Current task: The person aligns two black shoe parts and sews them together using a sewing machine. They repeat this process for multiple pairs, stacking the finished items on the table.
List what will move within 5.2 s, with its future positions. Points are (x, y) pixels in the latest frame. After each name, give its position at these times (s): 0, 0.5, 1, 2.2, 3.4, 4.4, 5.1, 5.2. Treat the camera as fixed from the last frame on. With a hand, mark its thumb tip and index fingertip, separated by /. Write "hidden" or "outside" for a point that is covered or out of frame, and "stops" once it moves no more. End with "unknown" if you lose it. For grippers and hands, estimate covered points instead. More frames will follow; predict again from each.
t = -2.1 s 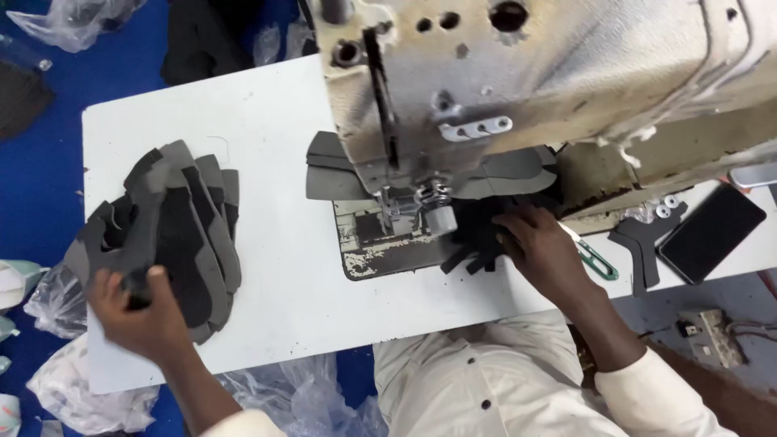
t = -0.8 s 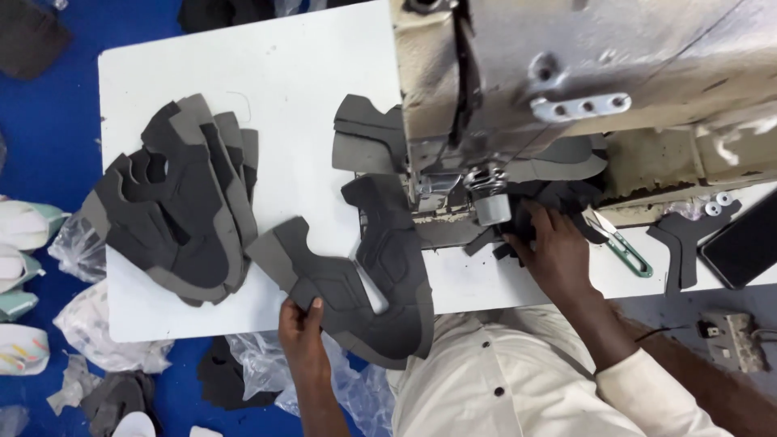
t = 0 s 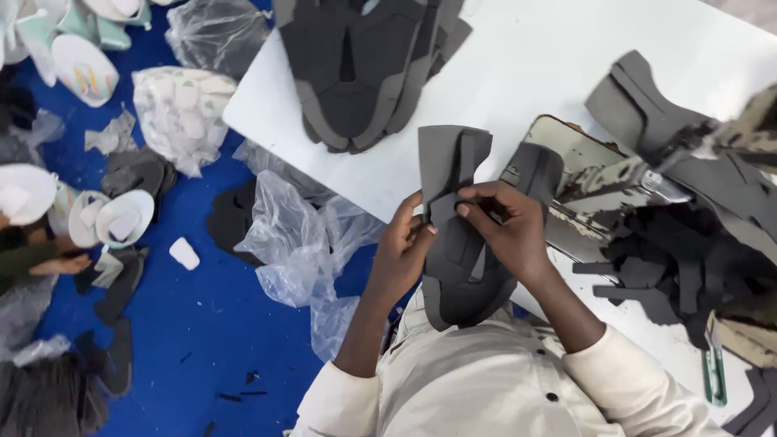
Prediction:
black and grey shoe upper: (471, 249) (461, 249) (460, 250) (468, 242) (490, 238) (494, 249) stops
black Y-shaped overlay piece: (459, 188) (450, 188) (448, 190) (459, 201) (488, 213) (487, 239) (496, 245) (497, 249)
left hand: (434, 226)/(428, 192) (429, 230)/(420, 190) (430, 233)/(420, 190) (430, 218)/(436, 210) (455, 241)/(453, 227) (459, 253)/(458, 244) (465, 261)/(464, 250) (466, 262)/(466, 249)
right hand: (463, 209)/(466, 196) (454, 202)/(460, 187) (453, 203)/(458, 191) (482, 218)/(489, 191) (476, 248)/(486, 233) (488, 265)/(478, 248) (492, 271)/(486, 254) (492, 275)/(486, 258)

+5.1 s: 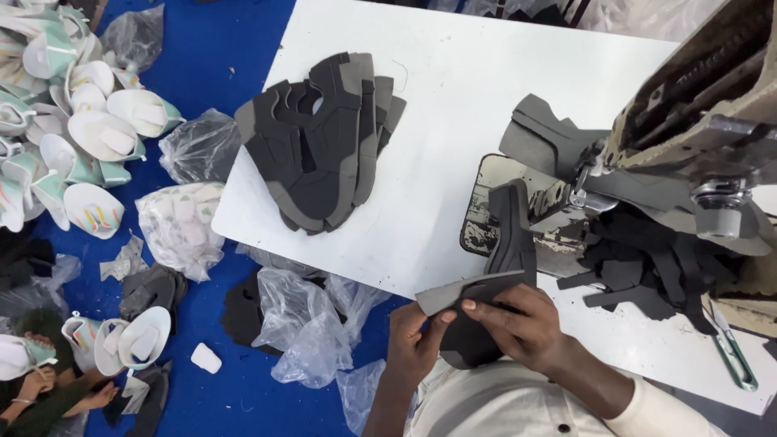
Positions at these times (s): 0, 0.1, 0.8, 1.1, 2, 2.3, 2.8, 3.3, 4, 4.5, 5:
black and grey shoe upper: (480, 295) (480, 297) (491, 301) (494, 310) (536, 292) (542, 282) (546, 282) (545, 283) (545, 289) (535, 277) (541, 279)
black Y-shaped overlay piece: (477, 290) (479, 294) (494, 309) (500, 314) (549, 243) (553, 233) (560, 230) (559, 238) (562, 233) (554, 223) (557, 222)
black and grey shoe upper with stitched overlay: (583, 158) (583, 158) (583, 158) (583, 158) (583, 158) (583, 158) (583, 158) (583, 158) (580, 132) (529, 140) (556, 78)
left hand: (454, 311)/(451, 300) (454, 313)/(452, 300) (466, 326)/(464, 315) (473, 330)/(470, 316) (531, 258)/(530, 249) (539, 246)/(537, 235) (540, 245)/(540, 231) (533, 244)/(533, 227) (537, 240)/(536, 218) (527, 231)/(526, 216) (534, 225)/(527, 204)
right hand: (480, 315)/(467, 303) (481, 320)/(469, 306) (495, 333)/(496, 317) (500, 331)/(504, 319) (549, 242)/(556, 218) (555, 231)/(557, 207) (562, 230)/(571, 203) (757, 310)/(753, 295) (625, 270)/(616, 264) (568, 206)/(564, 191) (582, 184)/(574, 177)

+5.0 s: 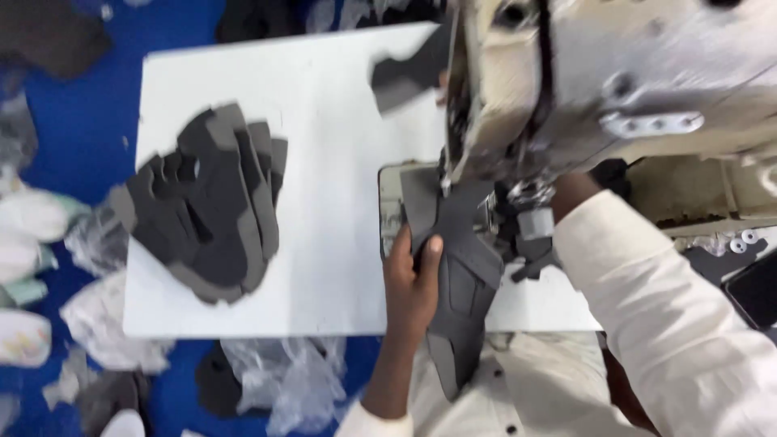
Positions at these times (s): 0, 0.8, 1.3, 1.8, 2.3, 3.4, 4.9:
black and grey shoe upper: (459, 279) (458, 271) (457, 265) (446, 249) (433, 244) (435, 232) (415, 230)
black Y-shaped overlay piece: (458, 218) (462, 213) (458, 208) (455, 199) (453, 199) (462, 209) (444, 209)
black and grey shoe upper with stitched overlay: (425, 67) (443, 112) stops
left hand: (435, 230)/(428, 207) (437, 237)/(442, 227) (435, 223)/(438, 222) (434, 196)/(431, 199) (441, 176)/(431, 184) (469, 205)/(425, 148) (448, 191)/(413, 142)
right hand: (485, 161)/(478, 154) (477, 260)/(468, 231) (476, 247)/(465, 217) (478, 242)/(468, 212) (478, 242)/(472, 206) (484, 237)/(479, 203) (502, 241)/(472, 198)

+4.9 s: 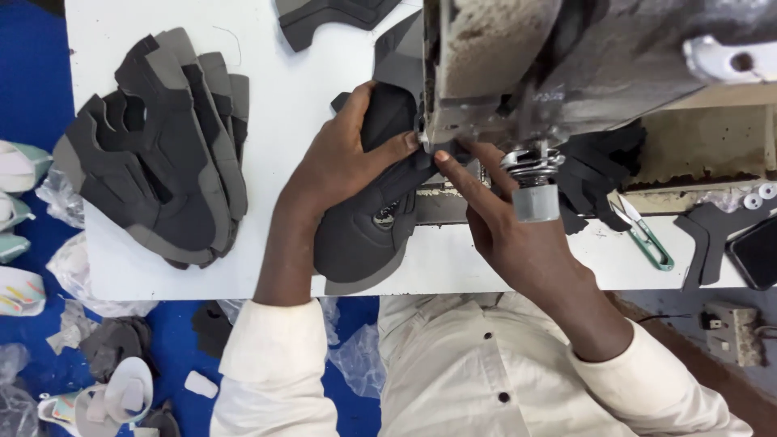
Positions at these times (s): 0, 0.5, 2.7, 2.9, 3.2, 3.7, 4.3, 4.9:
black and grey shoe upper: (379, 194) (379, 194) (438, 202) (442, 192) (438, 185) (437, 192) (424, 181) (431, 175)
black Y-shaped overlay piece: (413, 168) (410, 161) (374, 114) (360, 107) (372, 99) (376, 97) (420, 225) (430, 206)
left hand: (417, 145)/(378, 84) (418, 134)/(385, 80) (404, 153)/(379, 132) (405, 152)/(377, 133) (406, 141)/(380, 117) (346, 110)/(341, 142) (453, 370)/(460, 377) (428, 230)/(406, 197)

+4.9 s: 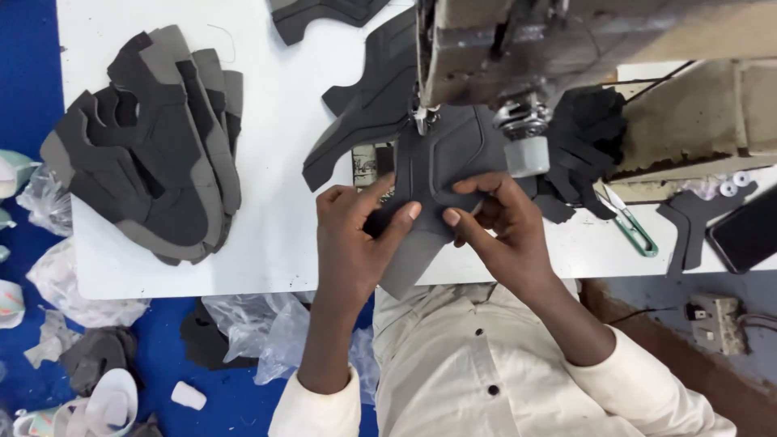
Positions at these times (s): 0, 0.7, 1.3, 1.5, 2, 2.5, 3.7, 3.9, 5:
black and grey shoe upper: (419, 158) (401, 135) (390, 122) (376, 130) (390, 119) (470, 120) (445, 125) (449, 129) (402, 101)
black Y-shaped overlay piece: (419, 188) (408, 159) (408, 136) (394, 144) (396, 129) (410, 117) (370, 79) (370, 78) (376, 95)
black and grey shoe upper: (136, 158) (136, 158) (136, 158) (136, 158) (136, 158) (136, 158) (136, 158) (136, 158) (89, 223)
left hand: (417, 210)/(395, 179) (413, 179)/(388, 150) (397, 144)/(356, 103) (364, 179)/(348, 166) (377, 151)/(384, 156) (372, 121)/(354, 113) (398, 126)/(405, 94) (398, 121)/(407, 93) (237, 205)/(161, 195)
right hand: (450, 214)/(460, 190) (454, 177)/(454, 162) (448, 148)/(449, 140) (443, 150)/(446, 142) (448, 149)/(450, 142) (467, 165)/(458, 149) unknown

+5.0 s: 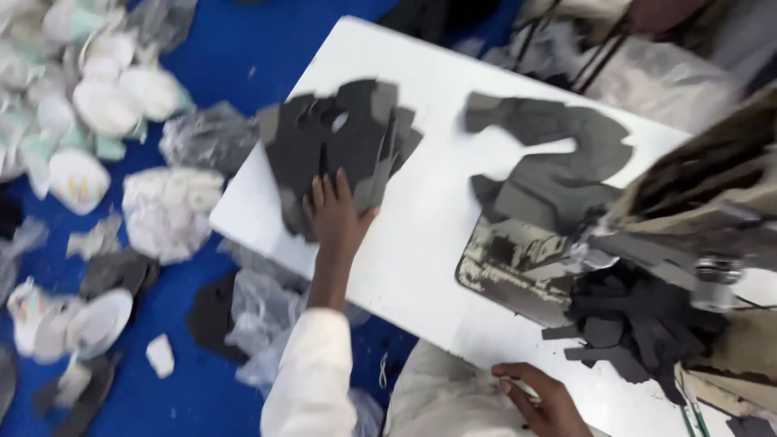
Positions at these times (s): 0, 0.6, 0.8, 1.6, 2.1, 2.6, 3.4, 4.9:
black and grey shoe upper: (325, 158) (434, 205) (504, 295) (484, 308) (469, 307) (446, 312) (444, 312) (451, 305)
black Y-shaped overlay piece: hidden hidden hidden hidden (584, 344) (434, 270) (430, 271) (438, 282)
left hand: (377, 208)/(338, 168) (443, 290)/(421, 261) (486, 363)/(471, 336) (422, 305)/(419, 296) (424, 297)/(419, 280) (395, 287)/(410, 271) (415, 294)/(418, 278) (416, 296)/(422, 287)
right hand: (508, 379)/(499, 367) (514, 371)/(517, 336) (516, 336)/(528, 297) (655, 326)/(659, 321) (603, 355)/(586, 346) (442, 283)/(440, 273) (432, 291)/(429, 279) (460, 293)/(463, 275)

